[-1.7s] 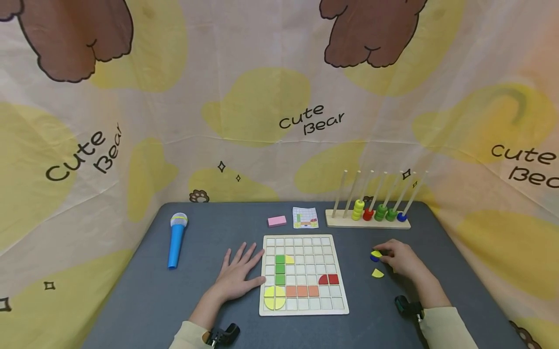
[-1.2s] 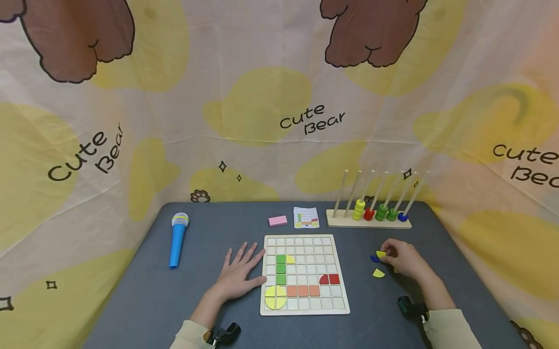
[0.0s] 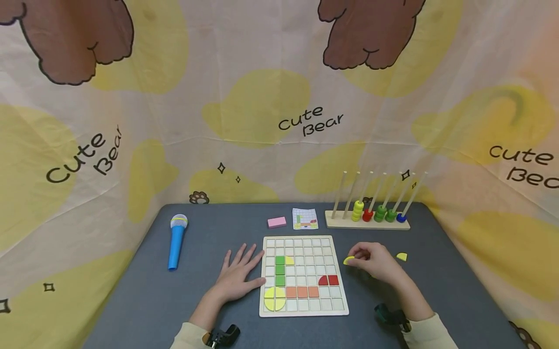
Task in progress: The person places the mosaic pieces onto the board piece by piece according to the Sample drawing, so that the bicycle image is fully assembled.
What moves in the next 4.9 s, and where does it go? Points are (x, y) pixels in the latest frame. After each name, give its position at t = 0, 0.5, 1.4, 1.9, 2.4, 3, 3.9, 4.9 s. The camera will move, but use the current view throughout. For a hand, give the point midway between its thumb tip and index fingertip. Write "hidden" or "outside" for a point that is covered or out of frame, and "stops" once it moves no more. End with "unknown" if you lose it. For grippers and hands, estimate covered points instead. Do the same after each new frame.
yellow quarter-circle mosaic piece: (348, 260) (333, 274) (325, 292) stops
right hand: (345, 261) (330, 272) (321, 290) (319, 293) (321, 286) (348, 263) (391, 252) (396, 259)

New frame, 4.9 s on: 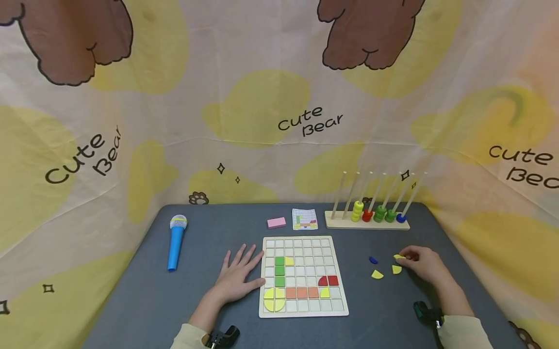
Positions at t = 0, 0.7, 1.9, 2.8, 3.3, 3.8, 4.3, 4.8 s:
yellow quarter-circle mosaic piece: (399, 257) (397, 254) (356, 259) (336, 284) (334, 292) stops
right hand: (396, 260) (393, 257) (353, 262) (333, 285) (331, 293) (334, 291) (359, 271) (387, 267)

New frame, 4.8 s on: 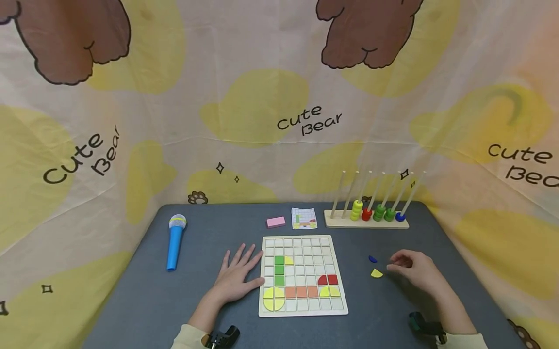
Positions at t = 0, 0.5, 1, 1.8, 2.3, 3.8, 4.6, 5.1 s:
yellow quarter-circle mosaic piece: (396, 268) (395, 268) (396, 267) (376, 263) (350, 279) (335, 303) stops
right hand: (386, 266) (394, 272) (394, 269) (372, 267) (348, 279) (334, 301) (335, 300) (349, 280)

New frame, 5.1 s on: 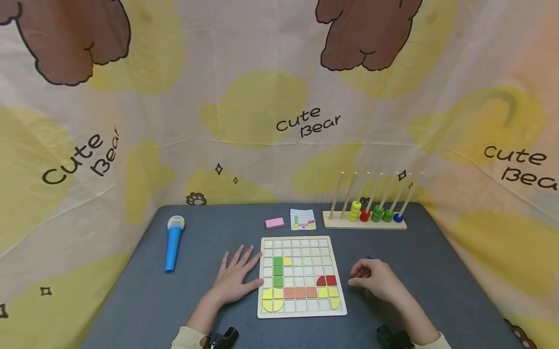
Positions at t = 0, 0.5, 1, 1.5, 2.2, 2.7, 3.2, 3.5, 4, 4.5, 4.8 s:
yellow quarter-circle mosaic piece: (374, 274) (374, 274) (375, 274) (377, 273) (371, 267) (359, 269) (343, 279) (335, 285) (325, 299) stops
right hand: (347, 280) (368, 270) (372, 274) (373, 277) (367, 271) (354, 273) (339, 279) (331, 286) (321, 299) stops

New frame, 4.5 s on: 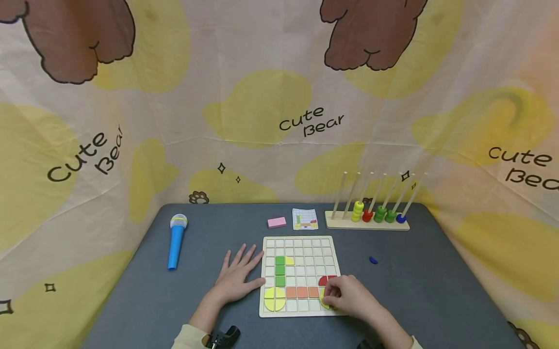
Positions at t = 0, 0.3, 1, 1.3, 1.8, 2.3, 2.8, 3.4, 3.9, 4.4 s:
small dark blue mosaic piece: (373, 260) (373, 260) (373, 260) (373, 259) (373, 259) (373, 258) (371, 259) (364, 257) (348, 263) (329, 275)
right hand: (321, 303) (322, 302) (329, 291) (342, 270) (364, 258) (372, 260) (369, 262) (361, 260) (345, 263) (327, 275)

